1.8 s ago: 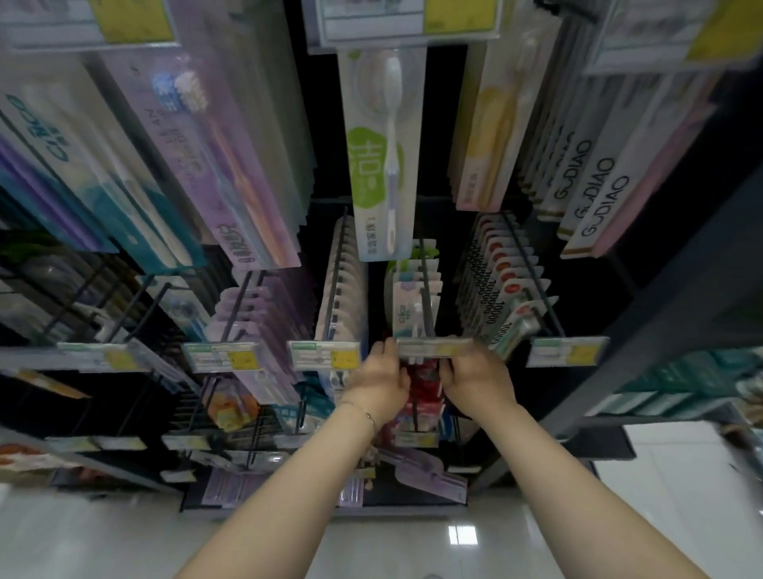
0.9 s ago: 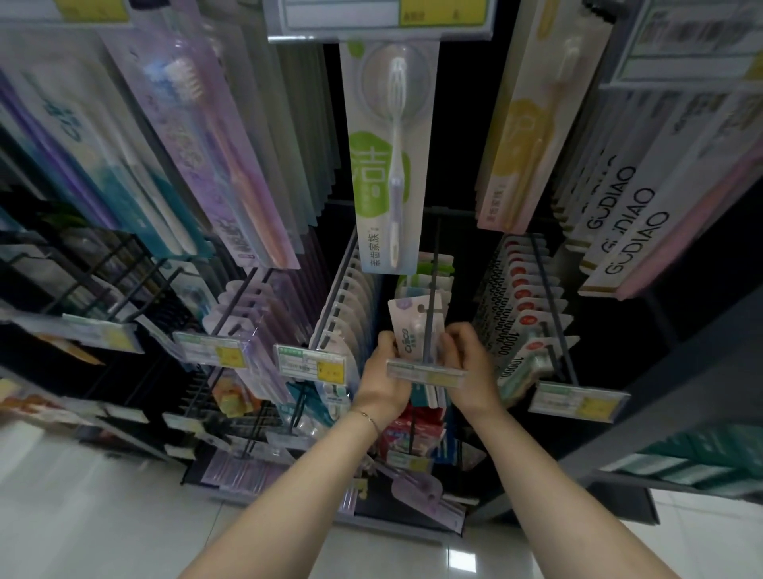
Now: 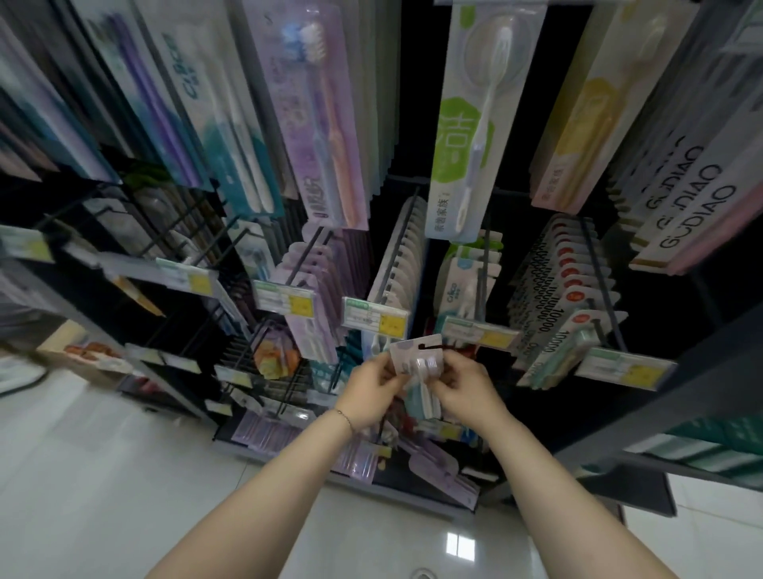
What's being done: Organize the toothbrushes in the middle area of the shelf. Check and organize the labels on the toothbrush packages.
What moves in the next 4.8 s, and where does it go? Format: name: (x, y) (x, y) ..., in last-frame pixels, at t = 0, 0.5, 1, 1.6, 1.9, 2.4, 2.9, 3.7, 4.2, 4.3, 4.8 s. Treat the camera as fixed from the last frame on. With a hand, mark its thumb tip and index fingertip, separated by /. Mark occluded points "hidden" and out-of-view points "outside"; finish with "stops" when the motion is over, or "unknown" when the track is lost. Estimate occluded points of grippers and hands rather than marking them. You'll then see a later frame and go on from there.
teal-white Cnice pack with white and lilac toothbrushes: (420, 376) (328, 384) (246, 348) (211, 252) (195, 222) (161, 181) (85, 150) (24, 107) (40, 96) (41, 95) (26, 78)
left hand: (407, 377)/(408, 370) (312, 377)/(320, 364) (223, 343)/(220, 345) (170, 239)/(178, 242) (156, 213)/(163, 211) (123, 169)/(133, 176) (41, 138)/(43, 146) outside outside outside (6, 124)/outside
right hand: (425, 379)/(422, 370) (333, 383)/(328, 371) (245, 348)/(245, 333) (212, 253)/(210, 257) (196, 220)/(198, 223) (156, 176)/(153, 174) (73, 139)/(75, 142) outside (10, 72)/(27, 83) (7, 73)/(24, 83) (50, 117)/(68, 119)

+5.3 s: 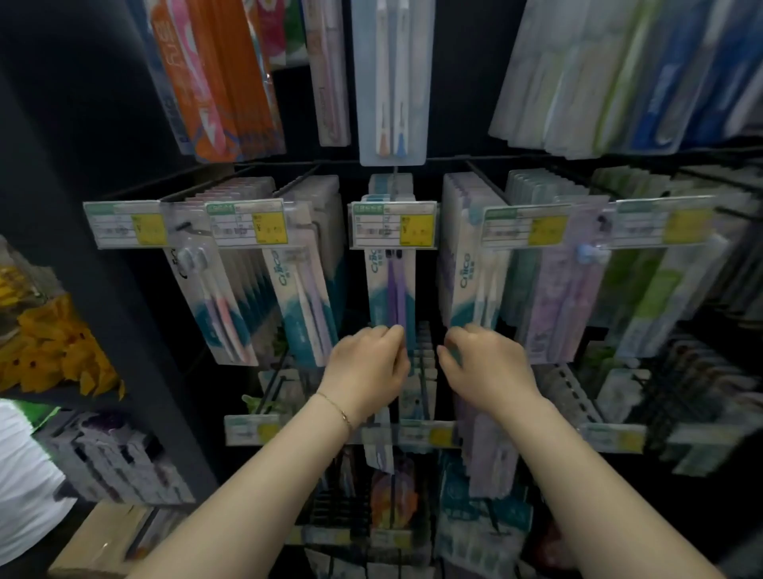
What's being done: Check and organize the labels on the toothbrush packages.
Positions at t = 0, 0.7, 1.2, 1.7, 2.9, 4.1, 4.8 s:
teal-white Cnice pack with two white toothbrushes: (479, 281) (481, 294) (469, 290) (424, 320) (404, 296) (390, 289) (390, 289)
left hand: (407, 344)/(396, 352) (468, 312)/(462, 322) (467, 315)/(474, 308) (432, 343)/(440, 337) (391, 305)/(393, 308) (490, 351)/(479, 346) (547, 320)/(539, 309)
right hand: (439, 341)/(449, 344) (496, 314)/(497, 306) (494, 307)/(500, 303) (456, 325)/(455, 322) (420, 301)/(426, 306) (527, 349)/(534, 348) (586, 329)/(575, 332)

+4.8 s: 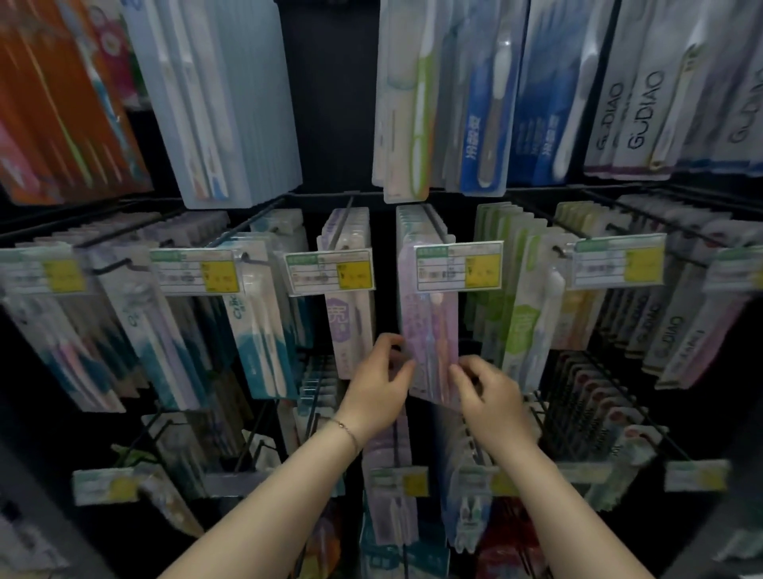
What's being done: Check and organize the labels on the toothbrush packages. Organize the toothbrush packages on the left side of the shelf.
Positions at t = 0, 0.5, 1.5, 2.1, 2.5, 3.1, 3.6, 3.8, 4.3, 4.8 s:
purple pack with blue and pink toothbrushes: (430, 328) (412, 329) (309, 423) (337, 543) (357, 550) (385, 515) (395, 512) (395, 508) (386, 504) (374, 493)
left hand: (415, 357)/(411, 345) (416, 360)/(417, 341) (308, 464)/(319, 440) (330, 567)/(346, 551) outside/(367, 571) (380, 546)/(392, 537) (388, 535)/(396, 523) (386, 534)/(393, 525) (375, 528)/(372, 529) (314, 557)/(314, 555)
right hand: (453, 366)/(447, 369) (452, 351)/(439, 357) (337, 455)/(340, 440) (362, 564)/(364, 564) (384, 573)/(386, 565) (412, 540)/(413, 525) (416, 534)/(419, 533) (414, 531)/(417, 532) (405, 531)/(411, 522) (361, 575)/outside

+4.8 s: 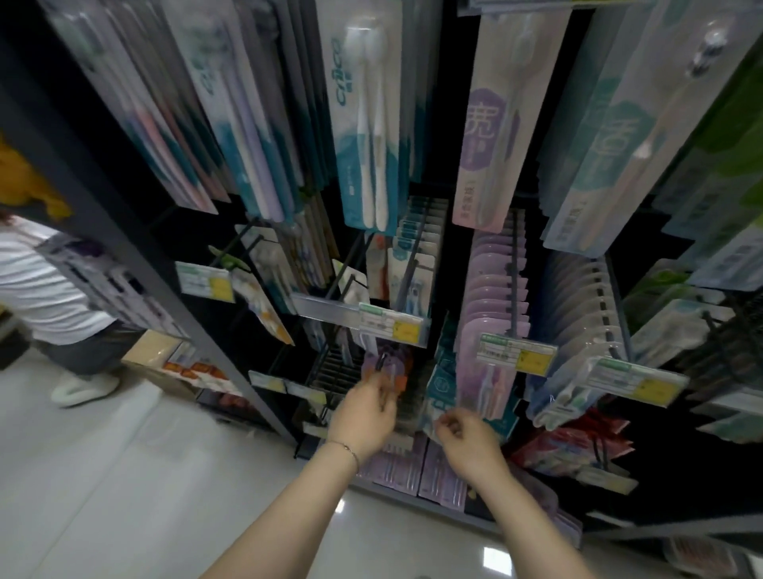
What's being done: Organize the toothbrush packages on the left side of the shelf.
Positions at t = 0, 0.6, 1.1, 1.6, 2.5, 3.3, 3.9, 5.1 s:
green-white pack with single purple toothbrush: (355, 304) (355, 304) (355, 306) (359, 311) (344, 338) (384, 385) (507, 376) outside
left hand: (392, 393)/(391, 391) (322, 334)/(321, 317) (338, 313)/(341, 294) (338, 314)/(348, 307) (338, 344)/(345, 338) (369, 391)/(379, 386) (492, 377)/(495, 368) outside
right hand: (434, 420)/(434, 423) (357, 351)/(364, 360) (364, 311)/(371, 307) (362, 306)/(358, 307) (353, 329)/(350, 332) (397, 386)/(388, 383) (526, 366)/(517, 367) outside

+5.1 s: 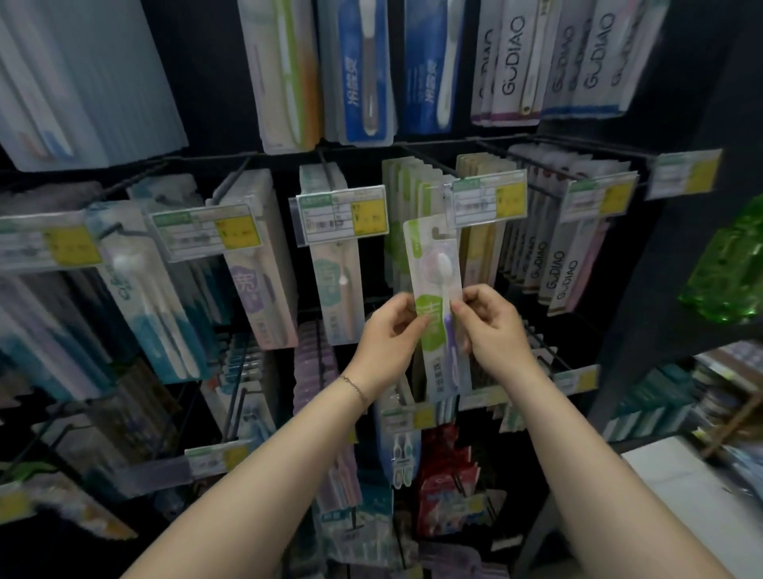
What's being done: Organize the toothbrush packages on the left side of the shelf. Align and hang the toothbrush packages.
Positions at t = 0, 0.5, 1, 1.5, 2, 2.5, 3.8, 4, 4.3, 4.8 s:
green-white pack with single purple toothbrush: (439, 308) (445, 273) (462, 270) (462, 267) (468, 265) (448, 271) (438, 268) stops
left hand: (428, 314)/(434, 312) (438, 278)/(445, 275) (455, 278)/(460, 270) (456, 274)/(460, 267) (467, 271)/(468, 266) (436, 275)/(431, 271) (332, 459)/(322, 454) (317, 483)/(308, 482) (289, 507)/(282, 509) (190, 542)/(179, 548)
right hand: (454, 299)/(451, 309) (460, 262)/(457, 266) (474, 257)/(471, 260) (476, 255)/(474, 260) (478, 251)/(471, 258) (469, 267)/(464, 270) (353, 450)/(357, 439) (337, 469)/(341, 459) (300, 489)/(307, 476) (208, 531)/(219, 519)

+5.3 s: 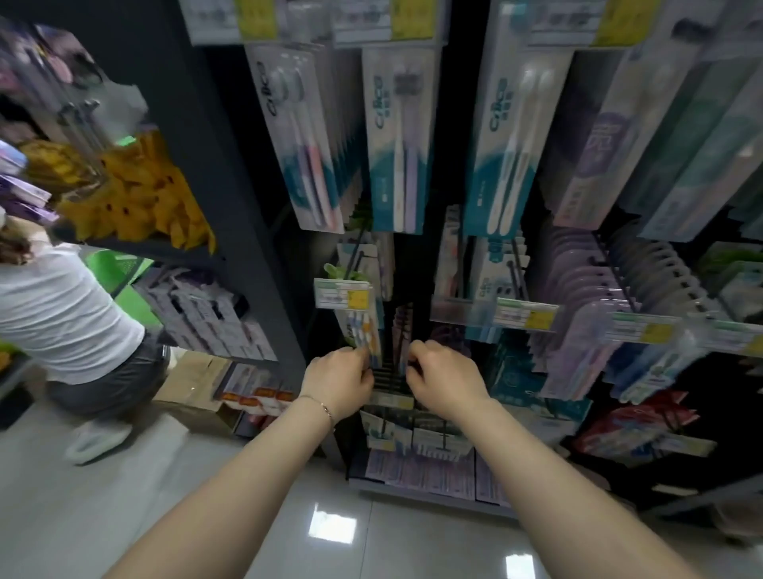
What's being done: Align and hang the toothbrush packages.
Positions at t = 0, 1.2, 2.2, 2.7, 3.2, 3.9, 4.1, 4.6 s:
teal-white Cnice pack with two white toothbrushes: hidden (362, 275) (375, 311) (400, 340) (413, 372) (467, 334) (487, 309) (494, 240)
left hand: (371, 364)/(366, 364) (335, 277)/(342, 277) (342, 313)/(340, 320) (355, 359)/(351, 357) (390, 380)/(388, 361) (448, 337)/(451, 336) (468, 313)/(468, 315) (474, 242)/(478, 247)
right hand: (405, 362)/(412, 358) (376, 290)/(374, 277) (381, 300)/(382, 303) (415, 342)/(418, 338) (433, 377)/(432, 374) (487, 324)/(483, 326) (509, 295)/(506, 299) (522, 215)/(509, 216)

